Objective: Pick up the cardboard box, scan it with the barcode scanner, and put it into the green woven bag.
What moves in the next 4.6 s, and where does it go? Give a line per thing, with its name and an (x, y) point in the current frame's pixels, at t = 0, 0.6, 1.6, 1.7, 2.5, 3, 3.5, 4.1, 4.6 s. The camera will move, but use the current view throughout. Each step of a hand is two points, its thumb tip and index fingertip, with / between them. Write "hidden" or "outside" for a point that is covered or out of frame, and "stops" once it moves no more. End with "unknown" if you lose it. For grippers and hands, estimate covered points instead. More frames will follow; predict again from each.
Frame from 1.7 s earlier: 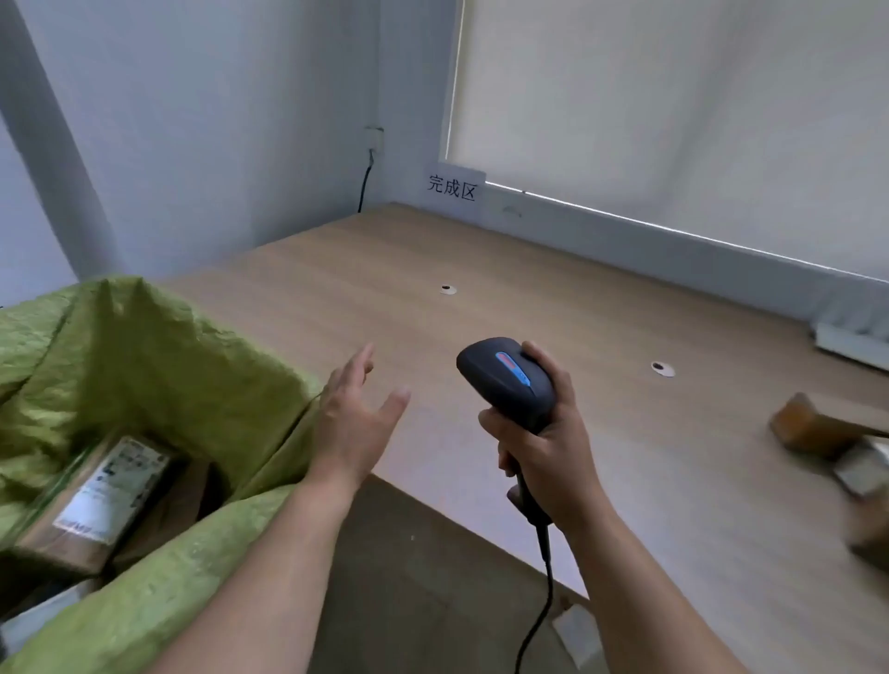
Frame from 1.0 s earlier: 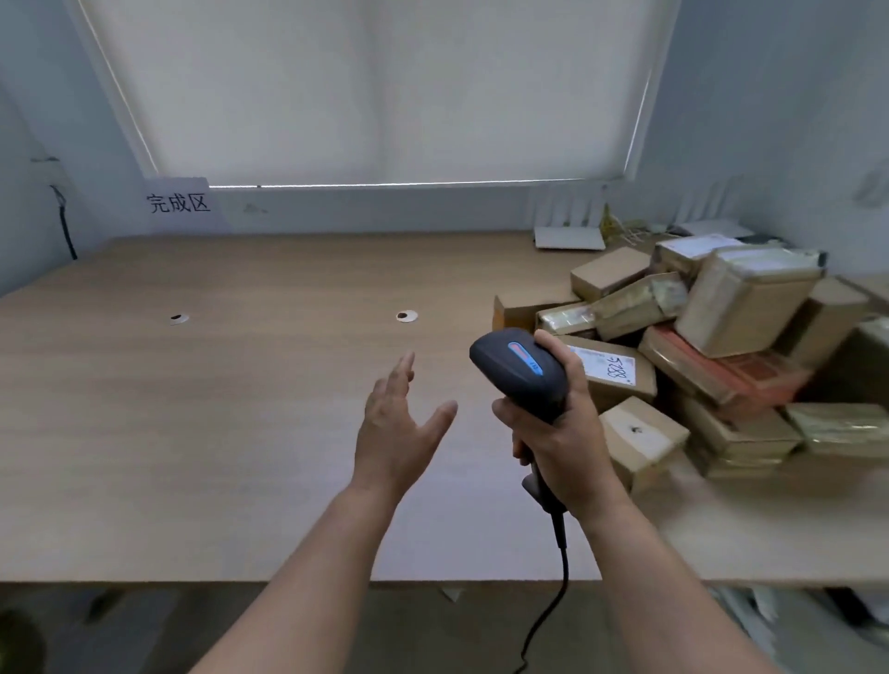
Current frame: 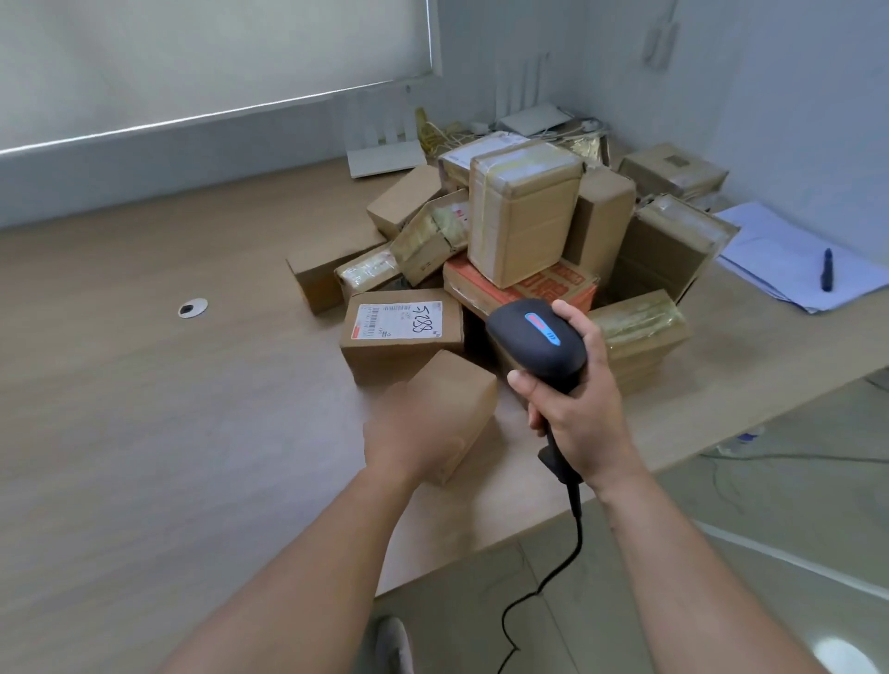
black barcode scanner: (540, 350) (516, 337) (428, 361) (417, 363) (372, 386) (355, 399) (369, 394) (268, 419) outside
small cardboard box with torn label: (447, 411) (393, 396) (309, 347) (296, 346) (239, 365) (221, 371) (221, 374) (132, 431) outside
left hand: (462, 437)/(429, 390) (416, 408)/(382, 377) (332, 397)/(242, 335) (323, 394)/(232, 328) (271, 408)/(154, 340) (255, 419)/(132, 348) (249, 417)/(134, 349) (173, 474)/outside outside
right hand: (515, 379)/(548, 306) (486, 370)/(520, 292) (404, 403)/(420, 315) (395, 407)/(407, 318) (351, 437)/(351, 336) (332, 455)/(331, 345) (346, 451)/(352, 339) (244, 471)/(247, 358) outside

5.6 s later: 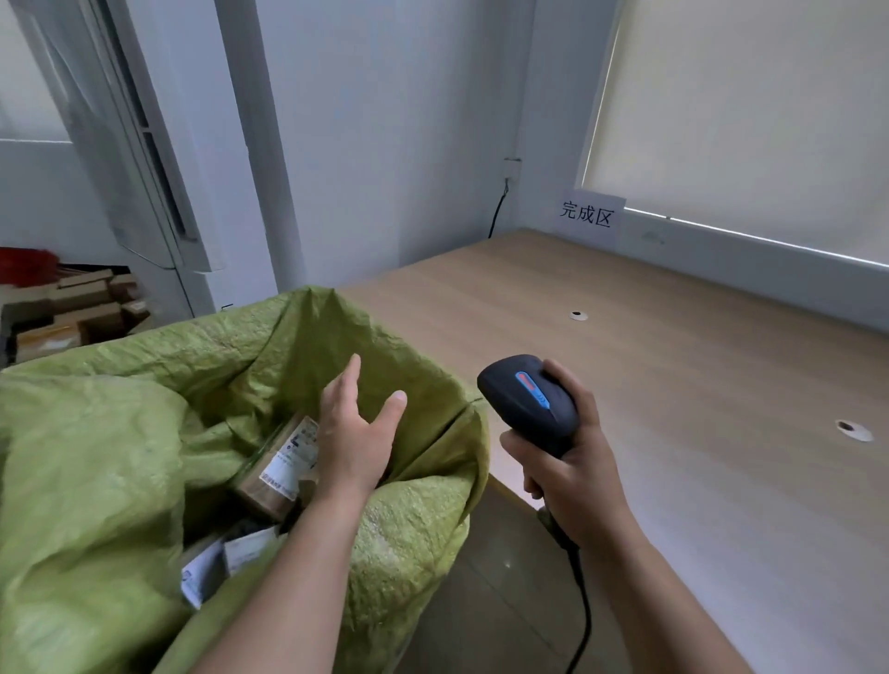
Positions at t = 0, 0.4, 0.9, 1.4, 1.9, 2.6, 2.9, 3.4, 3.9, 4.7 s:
black barcode scanner: (532, 410) (806, 467) outside outside hidden hidden hidden outside outside outside
cardboard box with clear and yellow tape: outside outside outside outside outside outside outside outside (799, 539) (761, 564)
left hand: (398, 391)/(355, 349) (646, 437)/(605, 374) outside outside unknown
right hand: (506, 445)/(536, 365) (759, 495)/(829, 422) outside outside unknown

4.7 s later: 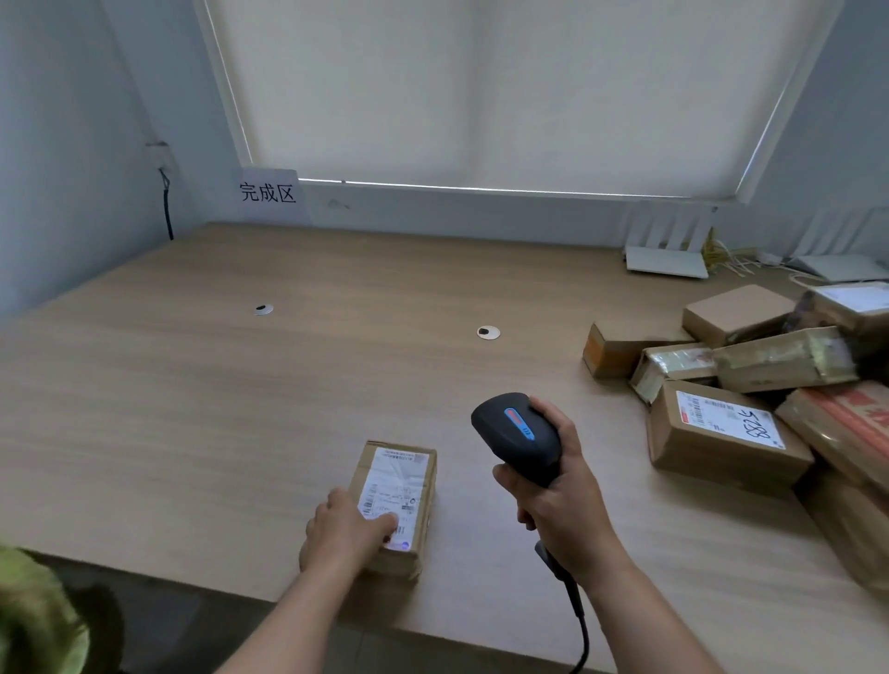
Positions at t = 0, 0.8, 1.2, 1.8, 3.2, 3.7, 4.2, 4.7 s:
black barcode scanner: (521, 443) (572, 454) (574, 471) (553, 507) (539, 482) (560, 482) (566, 471) (547, 479)
cardboard box with clear and yellow tape: (393, 506) (477, 555) (478, 550) (492, 538) (399, 396) (411, 403) (416, 400) (419, 423)
left hand: (390, 517)/(347, 503) (459, 542)/(394, 511) (483, 542)/(459, 541) (493, 528)/(454, 508) (396, 432)/(328, 359) (407, 439)/(338, 364) (402, 416)/(356, 369) (395, 402)/(385, 363)
right hand: (496, 472)/(523, 402) (540, 483)/(578, 414) (545, 498)/(578, 431) (532, 536)/(558, 471) (520, 526)/(528, 442) (544, 525)/(550, 443) (548, 514)/(559, 425) (537, 539)/(531, 434)

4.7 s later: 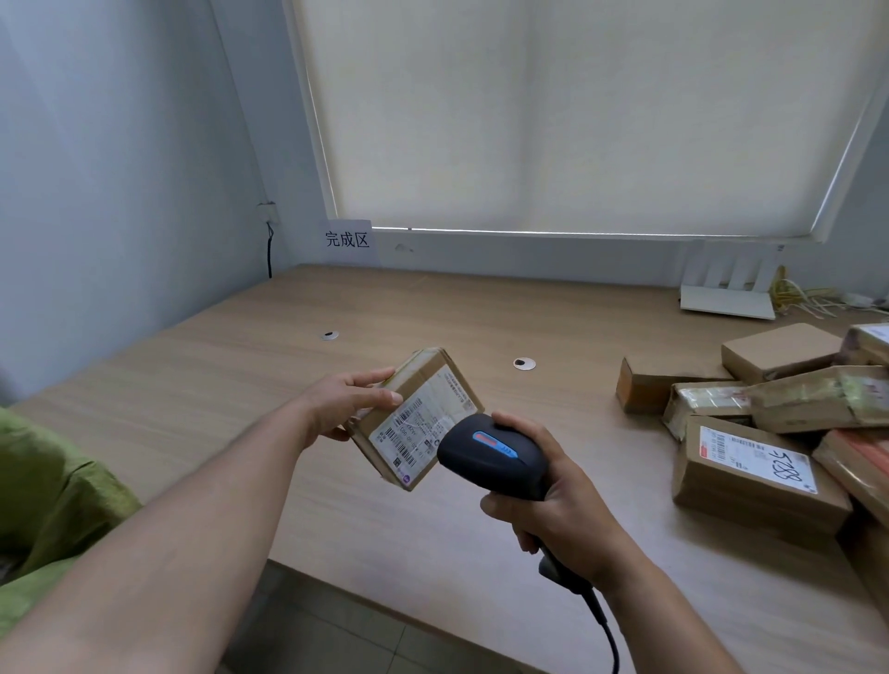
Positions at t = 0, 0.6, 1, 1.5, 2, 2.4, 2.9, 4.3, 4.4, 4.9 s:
black barcode scanner: (499, 461) (505, 468) (525, 467) (406, 440) (75, 439) outside (88, 424) outside outside outside
cardboard box with clear and yellow tape: (417, 418) (414, 429) (418, 424) (305, 432) outside outside outside hidden hidden hidden
left hand: (399, 400)/(398, 370) (397, 409)/(396, 377) (400, 414)/(383, 372) (308, 454)/(253, 406) outside outside (15, 448)/outside (786, 447)/(749, 362) (812, 442)/(773, 354) (818, 439)/(804, 352)
right hand: (487, 511)/(486, 422) (493, 518)/(494, 425) (508, 514)/(517, 423) (391, 484)/(400, 399) (71, 484)/(47, 404) outside (78, 460)/(82, 393) (879, 479)/outside outside outside

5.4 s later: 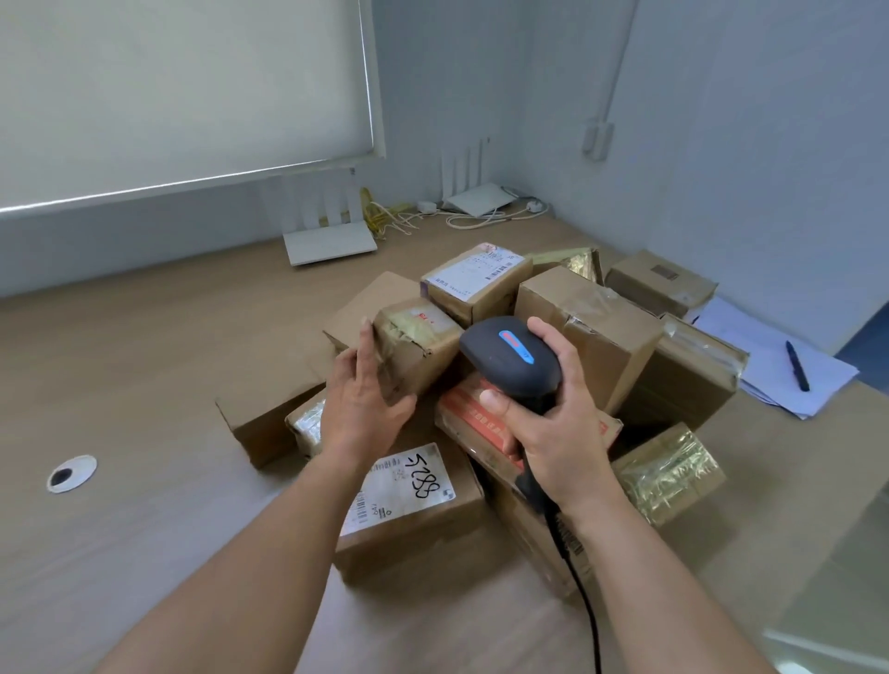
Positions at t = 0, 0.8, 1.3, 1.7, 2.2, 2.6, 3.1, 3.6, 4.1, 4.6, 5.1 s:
black barcode scanner: (514, 367) outside outside outside outside outside hidden hidden hidden hidden hidden
small taped cardboard box marked 5288: (414, 347) outside outside outside outside outside outside outside outside hidden hidden
left hand: (414, 392)/(358, 314) outside outside outside outside outside outside unknown
right hand: (485, 394)/(526, 322) outside outside outside outside outside unknown

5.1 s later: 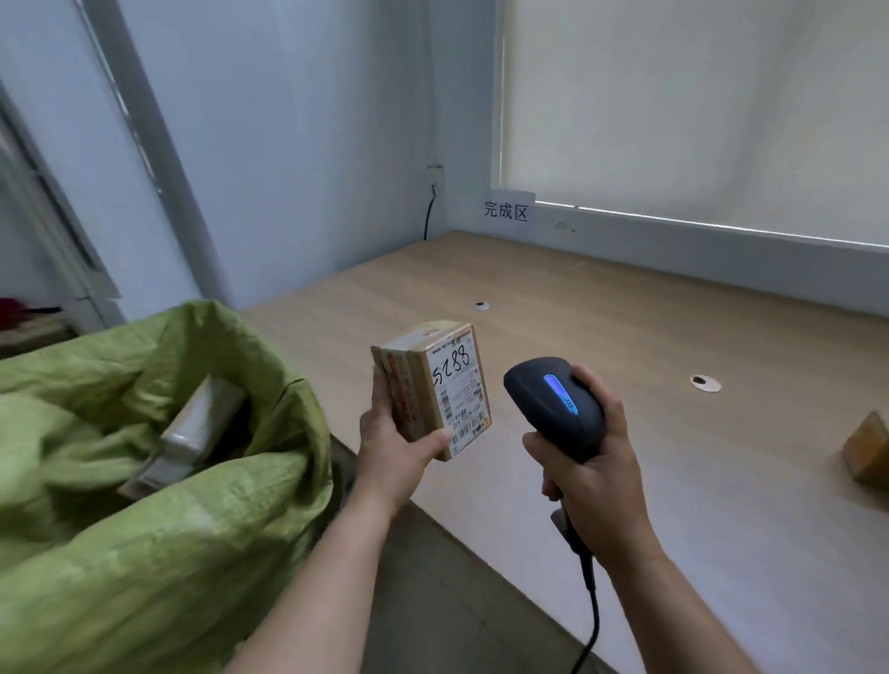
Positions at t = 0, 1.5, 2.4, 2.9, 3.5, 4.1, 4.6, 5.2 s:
black barcode scanner: (558, 413) (450, 366) outside outside outside outside outside outside
small taped cardboard box marked 5288: (433, 389) (226, 401) hidden hidden hidden hidden hidden hidden
left hand: (452, 433)/(394, 351) (383, 369)/(363, 332) outside outside outside outside outside outside
right hand: (528, 443)/(566, 371) (428, 392)/(456, 332) outside outside outside outside outside outside

